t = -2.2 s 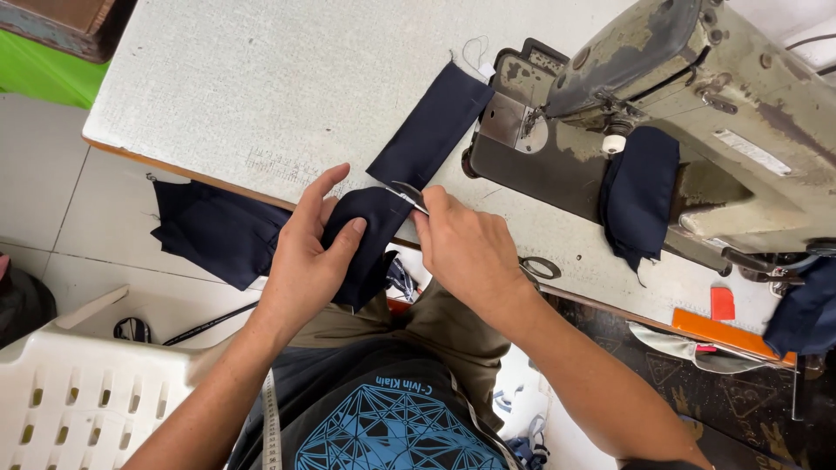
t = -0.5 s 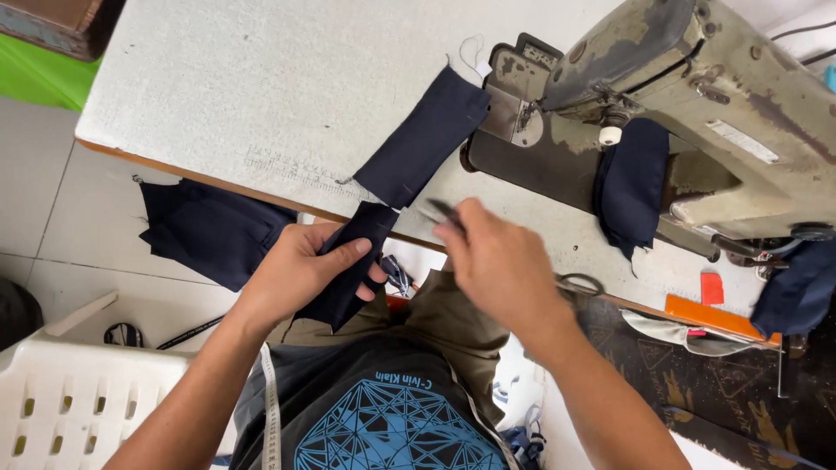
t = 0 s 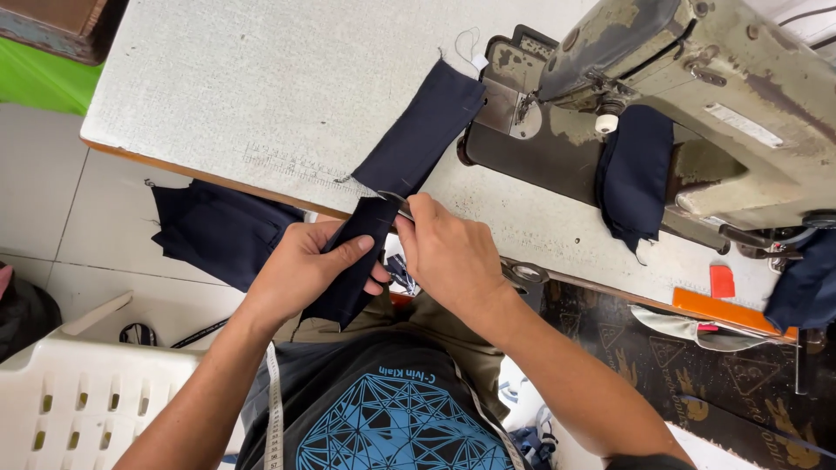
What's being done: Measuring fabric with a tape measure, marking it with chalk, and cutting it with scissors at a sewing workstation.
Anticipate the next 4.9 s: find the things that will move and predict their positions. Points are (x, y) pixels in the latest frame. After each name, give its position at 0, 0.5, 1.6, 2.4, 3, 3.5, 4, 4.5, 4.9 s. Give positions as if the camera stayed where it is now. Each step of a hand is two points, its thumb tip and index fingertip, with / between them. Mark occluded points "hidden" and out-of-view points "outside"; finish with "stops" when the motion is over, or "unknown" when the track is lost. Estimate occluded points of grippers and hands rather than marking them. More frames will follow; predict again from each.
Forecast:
small thread snips: (396, 202) (394, 203) (438, 188) (394, 218) (504, 191) hidden hidden hidden hidden
stack of navy fabric pieces: (421, 131) (421, 131) (421, 131) (421, 131) (421, 131) (418, 155) (523, 174) outside (802, 256)
navy fabric piece: (353, 261) (353, 262) (343, 281) (345, 290) (387, 167) hidden hidden hidden hidden
left hand: (375, 240)/(381, 261) (376, 242)/(382, 263) (368, 257)/(372, 263) (372, 269)/(378, 273) (423, 158)/(407, 155) (425, 139)/(415, 124) (551, 210)/(536, 177) (515, 191)/(517, 159) (527, 199)/(532, 176)
right hand: (398, 223)/(416, 221) (401, 218)/(413, 221) (435, 207)/(456, 209) (398, 233)/(407, 229) (510, 207)/(509, 187) (537, 184)/(552, 149) (591, 239)/(579, 215) outside outside

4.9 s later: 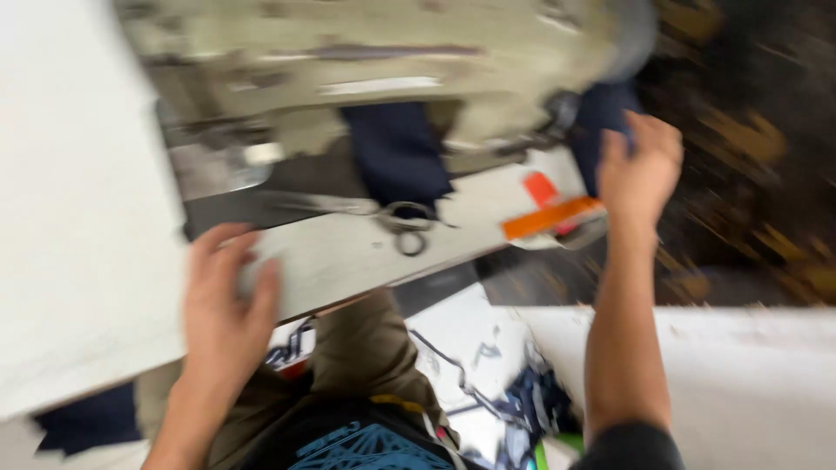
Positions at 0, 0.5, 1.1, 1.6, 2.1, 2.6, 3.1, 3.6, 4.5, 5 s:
stack of navy fabric pieces: (604, 124) (609, 148) stops
large metal scissors: (366, 211) (362, 181) (387, 182) stops
left hand: (269, 269)/(259, 244) (224, 171)/(217, 161) (261, 260)/(253, 264) (237, 264)/(237, 265) (235, 269)/(235, 271) (191, 467)/(171, 447) outside/(140, 465) outside outside outside
right hand: (606, 140)/(613, 120) (372, 195)/(373, 177) (208, 188)/(254, 172) (237, 179)/(232, 185) (260, 177)/(258, 169) (225, 320)/(216, 285) (200, 375)/(193, 334) outside outside outside

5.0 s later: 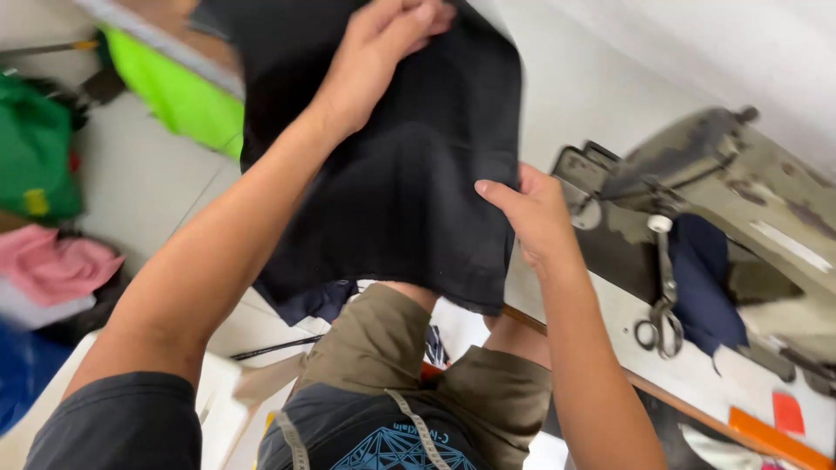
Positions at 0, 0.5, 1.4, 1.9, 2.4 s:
large black fabric panel: (385, 163) (458, 157) (485, 192) (515, 122) (535, 74)
left hand: (427, 9)/(449, 6) (493, 121)/(491, 110) (512, 162)/(514, 152) unknown
right hand: (480, 185)/(479, 177) (544, 210)/(531, 211) (546, 185)/(573, 132) (497, 260)/(507, 235) (504, 63)/(519, 63)

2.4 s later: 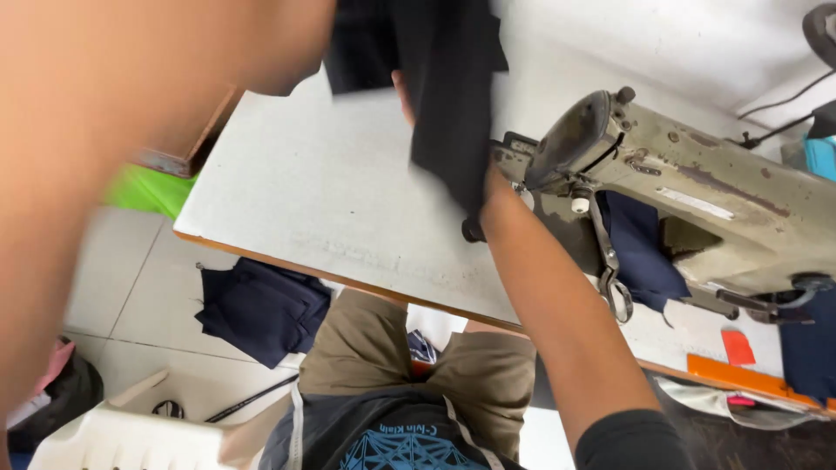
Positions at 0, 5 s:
large black fabric panel: (438, 85) (391, 232)
right hand: (403, 81)/(421, 76) (560, 376)/(552, 374)

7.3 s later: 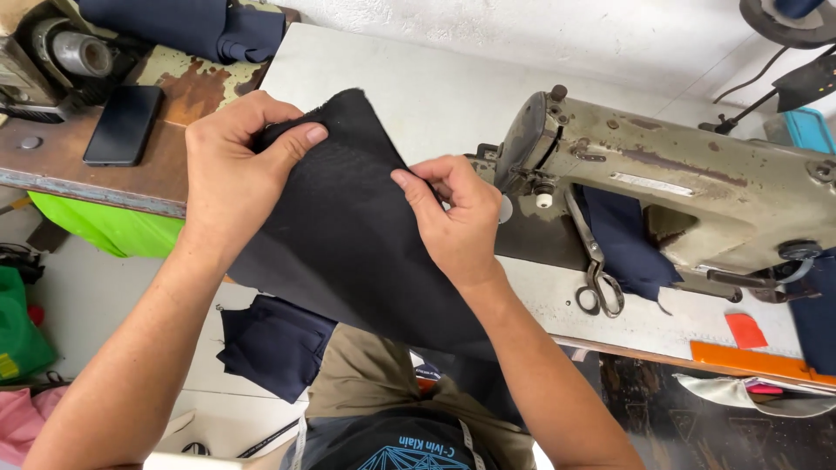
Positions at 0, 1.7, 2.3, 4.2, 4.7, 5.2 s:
large black fabric panel: (359, 235) (275, 236) (350, 250) (356, 268) (357, 227) (368, 211)
left hand: (321, 123)/(306, 124) (113, 134)/(90, 130) unknown
right hand: (402, 174)/(414, 175) (396, 349)/(416, 357) (587, 265)/(596, 249) (625, 262)/(635, 264) (548, 209)/(549, 203) (583, 203)/(607, 185)

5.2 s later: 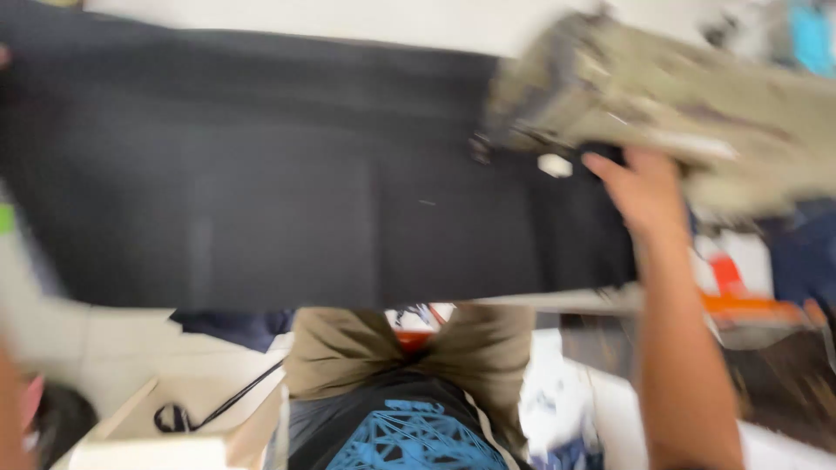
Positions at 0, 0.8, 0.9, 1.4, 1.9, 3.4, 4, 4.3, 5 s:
large metal scissors: (573, 178) (573, 178) (573, 178) (573, 178) (573, 178) (573, 178) (573, 178) (613, 237) (464, 367)
large black fabric panel: (320, 170) (367, 169) (364, 167) (346, 173) (323, 182) (270, 182) stops
right hand: (585, 152)/(611, 125) (619, 156)/(642, 170) (616, 158)/(631, 180) (604, 157)/(646, 159) (599, 171)/(615, 177) (315, 271)/(345, 201) (409, 311)/(451, 246) (606, 275)/(625, 253) (519, 435)/(484, 427)

